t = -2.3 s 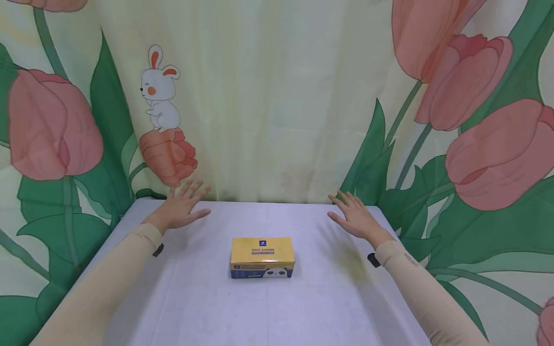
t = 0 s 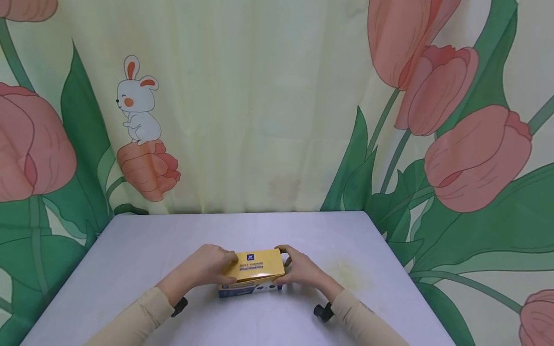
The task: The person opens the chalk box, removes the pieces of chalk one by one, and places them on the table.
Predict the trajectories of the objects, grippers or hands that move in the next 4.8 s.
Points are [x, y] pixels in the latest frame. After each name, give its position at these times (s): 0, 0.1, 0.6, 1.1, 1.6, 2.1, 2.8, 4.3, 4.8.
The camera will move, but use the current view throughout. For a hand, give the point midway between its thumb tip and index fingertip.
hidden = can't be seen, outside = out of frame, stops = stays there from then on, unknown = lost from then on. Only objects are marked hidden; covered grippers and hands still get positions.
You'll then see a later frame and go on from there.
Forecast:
left hand: [237, 275] [237, 274] [237, 248] [232, 239] [236, 253] [231, 246] [222, 252] [246, 256] [245, 256]
right hand: [275, 266] [275, 266] [277, 267] [278, 266] [277, 261] [274, 247] [282, 267] [278, 259] [277, 257]

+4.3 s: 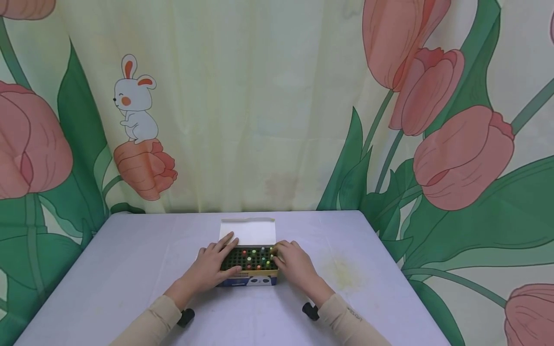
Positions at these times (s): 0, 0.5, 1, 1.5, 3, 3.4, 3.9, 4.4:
pale yellow chalk stick: [274, 250] [273, 250] [273, 249] [272, 249] [272, 251] [271, 246] [280, 242] [295, 240]
right hand: [274, 258] [274, 256] [273, 255] [274, 253] [275, 244] [277, 237] [287, 229] [300, 227]

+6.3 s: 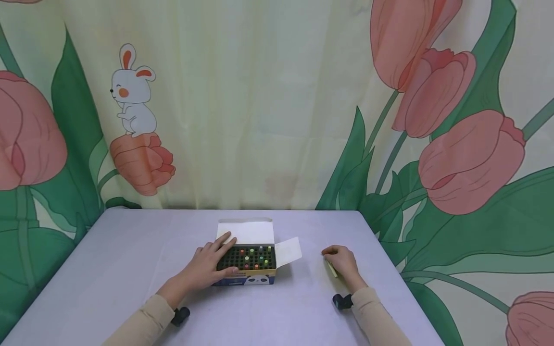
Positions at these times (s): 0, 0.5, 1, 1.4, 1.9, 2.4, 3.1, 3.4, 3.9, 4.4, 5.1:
right hand: [328, 256] [327, 256] [325, 251] [317, 233] [285, 225] [266, 250] [270, 264] [268, 263] [268, 260] [267, 257] [268, 253]

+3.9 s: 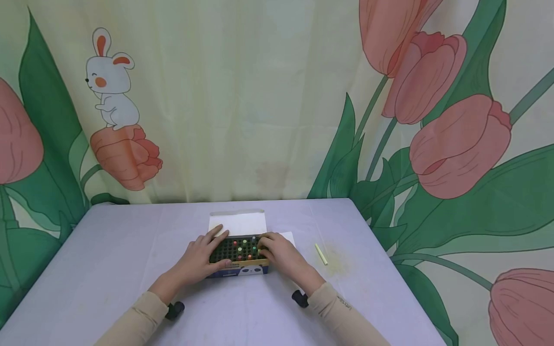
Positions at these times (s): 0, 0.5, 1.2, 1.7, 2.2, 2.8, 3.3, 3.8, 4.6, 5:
lime green chalk stick: [259, 251] [258, 250] [259, 248] [260, 246] [262, 243] [265, 237] [273, 237] [282, 233] [300, 231] [305, 245]
right hand: [260, 252] [260, 249] [260, 245] [263, 239] [267, 232] [274, 226] [278, 222] [286, 220] [306, 219] [304, 231]

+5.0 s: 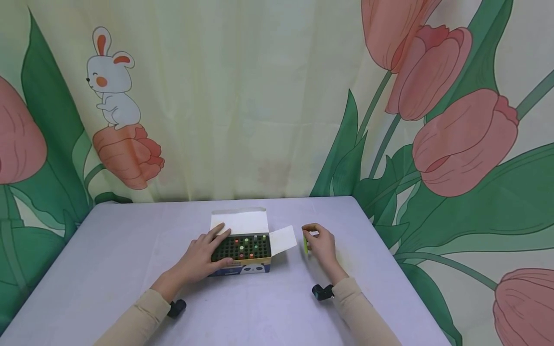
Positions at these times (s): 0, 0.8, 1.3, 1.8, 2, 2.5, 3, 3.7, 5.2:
lime green chalk stick: [306, 244] [310, 246] hidden hidden hidden hidden [316, 253] stops
right hand: [306, 230] [311, 245] [312, 244] [309, 237] [307, 229] [282, 210] [262, 223] [264, 238] [265, 235]

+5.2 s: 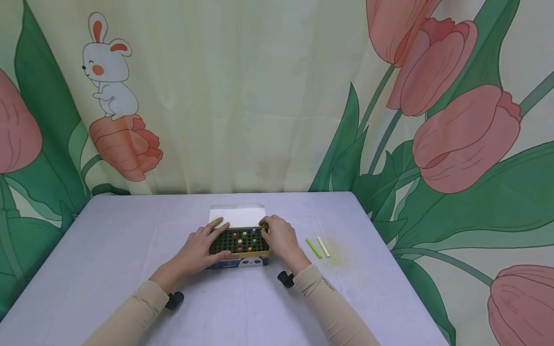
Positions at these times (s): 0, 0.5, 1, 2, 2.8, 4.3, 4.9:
lime green chalk stick: [262, 230] [262, 228] [261, 227] [261, 225] [262, 223] [275, 227] [291, 229]
right hand: [263, 229] [262, 230] [259, 228] [259, 221] [261, 213] [271, 211] [288, 212]

